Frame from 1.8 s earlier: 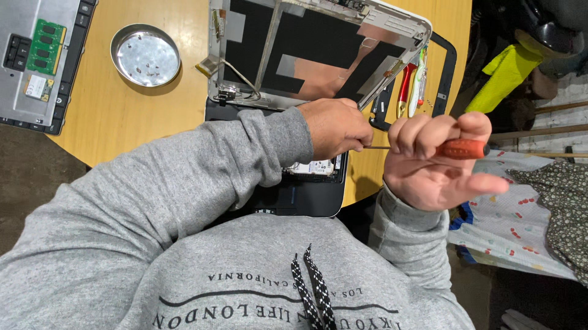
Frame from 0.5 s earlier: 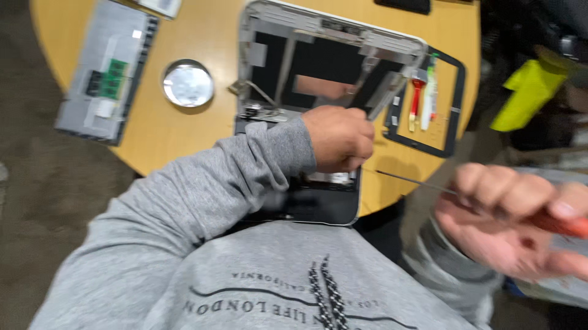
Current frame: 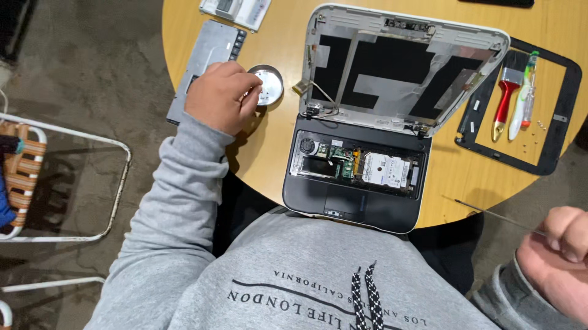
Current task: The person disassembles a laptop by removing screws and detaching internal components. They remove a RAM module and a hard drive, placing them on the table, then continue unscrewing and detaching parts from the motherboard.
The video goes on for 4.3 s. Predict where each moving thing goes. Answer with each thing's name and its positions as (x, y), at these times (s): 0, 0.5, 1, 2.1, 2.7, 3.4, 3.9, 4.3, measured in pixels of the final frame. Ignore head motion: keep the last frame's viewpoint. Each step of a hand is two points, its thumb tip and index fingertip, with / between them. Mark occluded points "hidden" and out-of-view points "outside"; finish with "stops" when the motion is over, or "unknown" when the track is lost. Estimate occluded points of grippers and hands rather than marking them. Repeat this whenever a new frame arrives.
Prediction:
orange-handled screwdriver: (537, 233) (552, 241) (568, 237) (529, 208) (538, 190) (500, 174) (517, 179) (509, 178)
left hand: (259, 88)/(259, 88) (273, 91)/(274, 91) (374, 193)/(380, 187) (374, 195)/(380, 186) (451, 194)/(449, 193) (448, 184)/(437, 187) (447, 190)/(443, 190) (442, 187)/(439, 191)
right hand: (559, 248)/outside (553, 246)/(579, 267) outside (580, 225)/(512, 208) (582, 198)/(512, 194) (556, 189)/(565, 169) (579, 176)/(560, 173) (585, 168)/(527, 187)

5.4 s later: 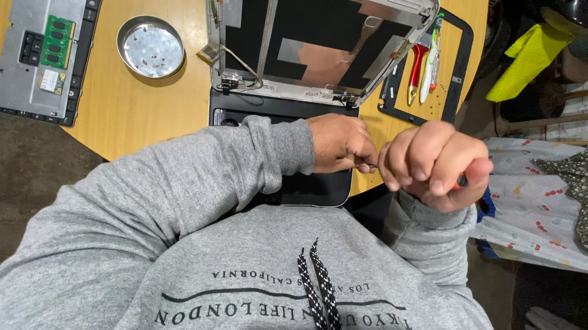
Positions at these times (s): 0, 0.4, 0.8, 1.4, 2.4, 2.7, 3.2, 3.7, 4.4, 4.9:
orange-handled screwdriver: (432, 176) (440, 175) (438, 179) (437, 173) (437, 171) (433, 170) (435, 171) (457, 190) (433, 177) (430, 166)
left hand: (368, 162)/(368, 169) (367, 162)/(367, 168) (365, 162)/(367, 168) (367, 162)/(367, 165) (365, 163)/(364, 166) (367, 166)/(363, 165) (364, 168)/(363, 165) (336, 161)/(354, 158) (341, 151)/(352, 161) (365, 166)/(368, 167)
right hand: (489, 169)/(442, 183) (490, 200)/(459, 167) (488, 168)/(447, 177) (501, 194)/(450, 165) (492, 197)/(454, 165) (497, 182)/(438, 167) (500, 194)/(434, 172) (538, 229)/(473, 191) (503, 197)/(438, 179) (492, 182)/(458, 164)

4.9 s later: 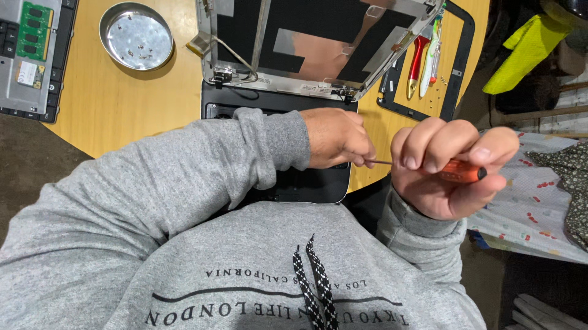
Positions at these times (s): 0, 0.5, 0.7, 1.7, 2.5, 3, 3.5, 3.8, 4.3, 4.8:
orange-handled screwdriver: (437, 169) (427, 167) (426, 164) (441, 173) (475, 199) (451, 185) (438, 177) (418, 185) (381, 176) (370, 177)
left hand: (366, 164)/(369, 165) (369, 165)/(366, 162) (369, 167)/(365, 160) (361, 146)/(368, 153) (348, 153)/(337, 145) (159, 40)/(152, 34) (196, 96)/(195, 101) (263, 166)/(262, 153) (265, 170)/(265, 160) (266, 170)/(261, 160)
right hand: (503, 187)/(467, 167) (480, 195)/(461, 157) (464, 190)/(457, 154) (468, 194)/(492, 159) (530, 237)/(511, 216) unknown

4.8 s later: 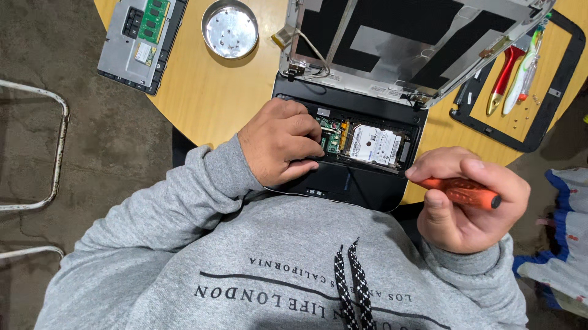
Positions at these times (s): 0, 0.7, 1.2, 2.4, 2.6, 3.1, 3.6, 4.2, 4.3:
orange-handled screwdriver: (436, 184) (420, 184) (402, 173) (415, 169) (396, 161) (414, 168) (413, 166) (413, 168) (420, 175)
left hand: (322, 163)/(318, 153) (319, 163)/(318, 150) (346, 162)/(354, 158) (360, 162)/(357, 162) (361, 162)/(361, 163) (360, 161)/(357, 162) stops
right hand: (436, 191)/(473, 166) (416, 196)/(450, 159) (444, 202)/(409, 184) (481, 179)/(413, 164) (415, 210)/(448, 165) (451, 188)/(441, 164) (458, 168)/(456, 154) (462, 175)/(437, 164) (472, 169)/(449, 159)

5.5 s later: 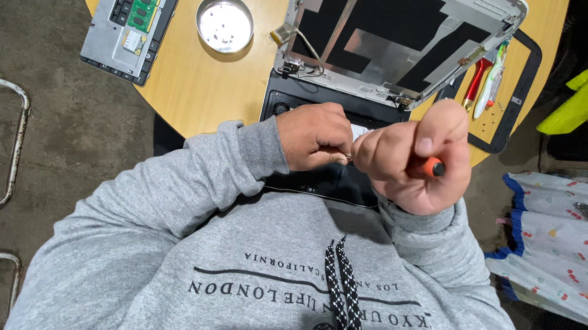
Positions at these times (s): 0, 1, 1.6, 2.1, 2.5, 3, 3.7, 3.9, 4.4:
orange-handled screwdriver: (413, 166) (406, 161) (420, 154) (488, 191) (494, 203) (510, 215) (519, 210) (517, 191) (454, 125)
left hand: (351, 160)/(345, 158) (351, 161)/(349, 159) (353, 156)/(355, 153) (344, 156)/(355, 146) (353, 157)/(351, 153) (253, 35)/(254, 43) (249, 34)/(251, 45) (318, 118)/(316, 110) (322, 122)/(324, 119)
right hand: (471, 152)/(419, 155) (447, 140)/(401, 166) (470, 154)/(408, 154) outside/(516, 205) outside/(522, 213) outside/(542, 243) (586, 239)/(550, 230) outside/(547, 198) (527, 135)/(462, 121)

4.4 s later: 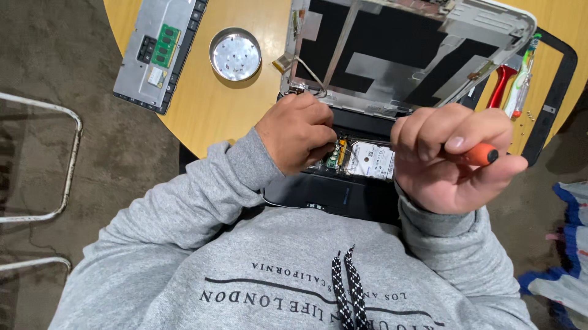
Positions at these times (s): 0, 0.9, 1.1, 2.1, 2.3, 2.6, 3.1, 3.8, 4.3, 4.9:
orange-handled screwdriver: (446, 151) (425, 144) (422, 141) (413, 138) (423, 132) (422, 140) (420, 139) (413, 144) (409, 148) (409, 142)
left hand: (328, 141)/(330, 139) (330, 140)/(326, 137) (330, 143)/(330, 136) (375, 139)/(376, 138) (373, 139)/(376, 136) (374, 140)/(368, 139) (370, 140)/(365, 137) (369, 142)/(369, 141) (365, 137)/(357, 139) (368, 140)/(355, 135)
right hand: (521, 164)/(456, 146) (495, 153)/(433, 142) (471, 133)/(417, 143) (461, 131)/(441, 117) (463, 114)/(432, 123) (480, 133)/(430, 126) (464, 109)/(413, 142) (486, 175)/(417, 139) (462, 115)/(395, 161) (457, 116)/(402, 143)

